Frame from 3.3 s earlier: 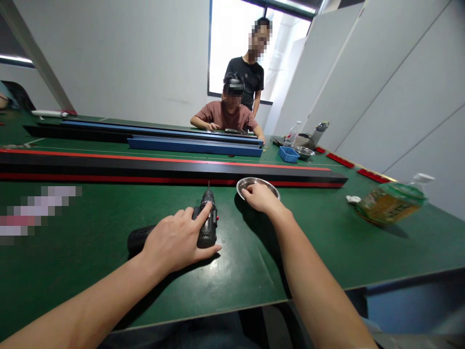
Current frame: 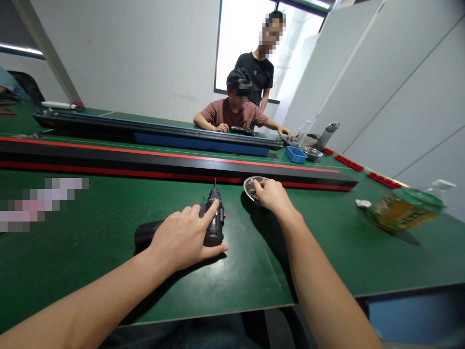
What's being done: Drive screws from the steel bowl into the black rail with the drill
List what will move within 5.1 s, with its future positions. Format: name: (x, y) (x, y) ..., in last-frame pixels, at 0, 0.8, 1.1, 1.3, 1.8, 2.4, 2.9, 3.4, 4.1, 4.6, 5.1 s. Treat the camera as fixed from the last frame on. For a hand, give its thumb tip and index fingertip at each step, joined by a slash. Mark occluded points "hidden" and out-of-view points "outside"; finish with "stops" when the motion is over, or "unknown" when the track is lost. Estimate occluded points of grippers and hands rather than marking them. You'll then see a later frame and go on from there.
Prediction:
black cordless drill: (213, 225) (213, 224) (212, 224) (212, 225) (212, 225) (212, 225) (212, 224) (212, 224) (213, 225) (209, 232) (208, 235)
small dark screw: hidden hidden hidden hidden hidden hidden hidden hidden hidden (227, 181) (218, 179)
left hand: (225, 243)/(219, 202) (226, 244)/(218, 202) (224, 245)/(218, 202) (225, 245)/(218, 202) (225, 244)/(218, 202) (225, 244)/(218, 202) (225, 244)/(218, 202) (225, 245)/(218, 202) (225, 245)/(218, 203) (219, 256)/(216, 208) (216, 261)/(216, 210)
right hand: (254, 182)/(255, 195) (259, 181)/(255, 188) (260, 176)/(257, 186) (260, 175)/(259, 185) (259, 180)/(254, 186) (259, 181)/(253, 184) (254, 184)/(250, 191) (252, 184)/(249, 191) (251, 192)/(250, 185) (229, 182)/(230, 170) (219, 176)/(221, 168)

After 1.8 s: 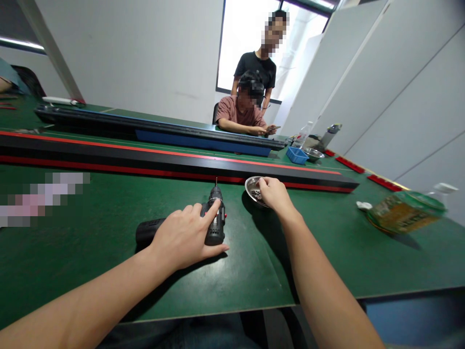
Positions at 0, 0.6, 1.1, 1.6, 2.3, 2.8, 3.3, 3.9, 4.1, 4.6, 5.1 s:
black cordless drill: (214, 224) (214, 224) (214, 223) (213, 224) (214, 224) (210, 231) (209, 234) stops
small dark screw: hidden hidden hidden hidden hidden (229, 180) (219, 178) stops
left hand: (226, 244)/(220, 201) (226, 244)/(219, 201) (226, 244)/(220, 201) (226, 244)/(219, 201) (227, 244)/(220, 202) (220, 255)/(218, 207) (217, 260)/(218, 209) (217, 259)/(215, 208) (216, 260)/(215, 208) (213, 261)/(214, 207) (212, 262)/(216, 208)
right hand: (261, 180)/(256, 186) (261, 181)/(254, 184) (256, 184)/(252, 190) (254, 183)/(251, 191) (253, 192)/(252, 185) (231, 181)/(233, 169) (221, 176)/(223, 167) (231, 184)/(223, 176) (224, 183)/(227, 181) (219, 178)/(220, 182) (217, 176)/(217, 180)

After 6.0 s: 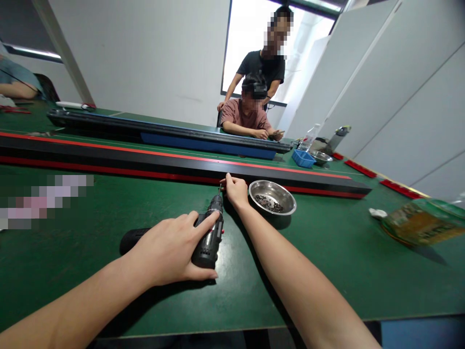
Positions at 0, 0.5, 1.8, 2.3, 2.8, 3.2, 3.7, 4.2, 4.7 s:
black cordless drill: (209, 241) (209, 241) (213, 232) stops
left hand: (214, 272)/(219, 213) (214, 272)/(219, 213) (222, 257)/(221, 206) stops
right hand: (227, 173)/(219, 183) (228, 173)/(220, 183) (224, 177)/(219, 180) (258, 179)/(255, 190) (261, 191)/(259, 201) (259, 195)/(256, 202) (261, 200)/(258, 194) (261, 194)/(258, 191) (260, 193)/(260, 191)

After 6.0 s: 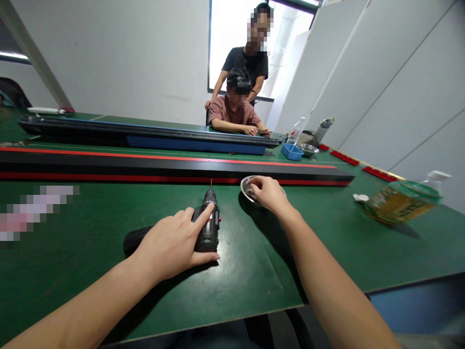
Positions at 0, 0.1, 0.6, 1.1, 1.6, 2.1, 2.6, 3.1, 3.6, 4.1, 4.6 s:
black cordless drill: (207, 231) (207, 231) (207, 232) (207, 239) (207, 242) (207, 242) (207, 242) (207, 242) (207, 242) (210, 236) (209, 231)
small dark screw: hidden hidden hidden (240, 177) (214, 180) stops
left hand: (217, 252)/(214, 205) (217, 252)/(214, 205) (217, 253)/(214, 206) (215, 262)/(215, 210) (215, 270)/(214, 214) (215, 270)/(215, 213) (215, 270)/(214, 213) (215, 270)/(214, 212) (214, 270)/(214, 213) (218, 262)/(214, 209) (218, 254)/(214, 205)
right hand: (253, 186)/(248, 184) (254, 186)/(248, 183) (255, 186)/(246, 182) (242, 180)/(240, 175) (215, 179)/(215, 178) (214, 180)/(215, 178) (214, 179)/(215, 178) (219, 179)/(214, 177) (218, 175)/(212, 181) stops

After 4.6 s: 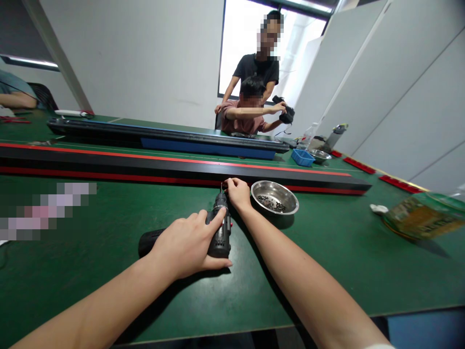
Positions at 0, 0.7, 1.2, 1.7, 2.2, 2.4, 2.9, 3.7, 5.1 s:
black cordless drill: (219, 236) (220, 233) (218, 238) (218, 240) (217, 240) (217, 240) (217, 240) (217, 241) (219, 249)
small dark screw: hidden hidden hidden hidden hidden hidden hidden (264, 185) (223, 187)
left hand: (228, 260)/(225, 209) (230, 258)/(225, 208) (228, 262)/(224, 211) (226, 267)/(224, 214) (226, 268)/(224, 214) (226, 268)/(224, 214) (227, 268)/(225, 213) (225, 269)/(225, 213) (225, 280)/(226, 219)
right hand: (229, 179)/(223, 184) (227, 179)/(222, 185) (229, 174)/(224, 176) (268, 183)/(264, 194) (262, 193)/(262, 203) (262, 193)/(262, 203) (266, 198)/(264, 186) (265, 188)/(262, 187) (225, 180)/(223, 179)

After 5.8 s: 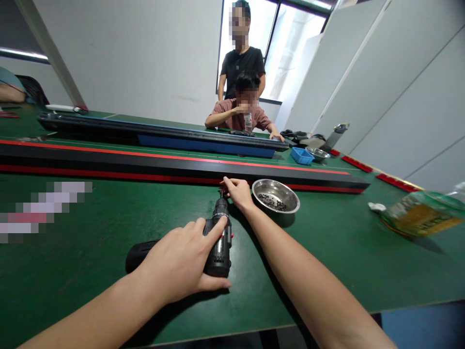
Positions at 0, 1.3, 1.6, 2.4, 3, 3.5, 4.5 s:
black cordless drill: (219, 249) (219, 235) (217, 237) (219, 246) (219, 246) (219, 246) (220, 234)
small dark screw: hidden hidden hidden (241, 177) (224, 183) stops
left hand: (226, 278)/(226, 218) (228, 258)/(225, 208) (227, 262)/(226, 211) (226, 274)/(227, 215) (227, 277)/(226, 216) (227, 276)/(226, 216) (229, 260)/(224, 208)
right hand: (223, 177)/(219, 185) (263, 189)/(263, 196) (260, 202)/(260, 201) (242, 177)/(241, 181) (225, 181)/(224, 184) stops

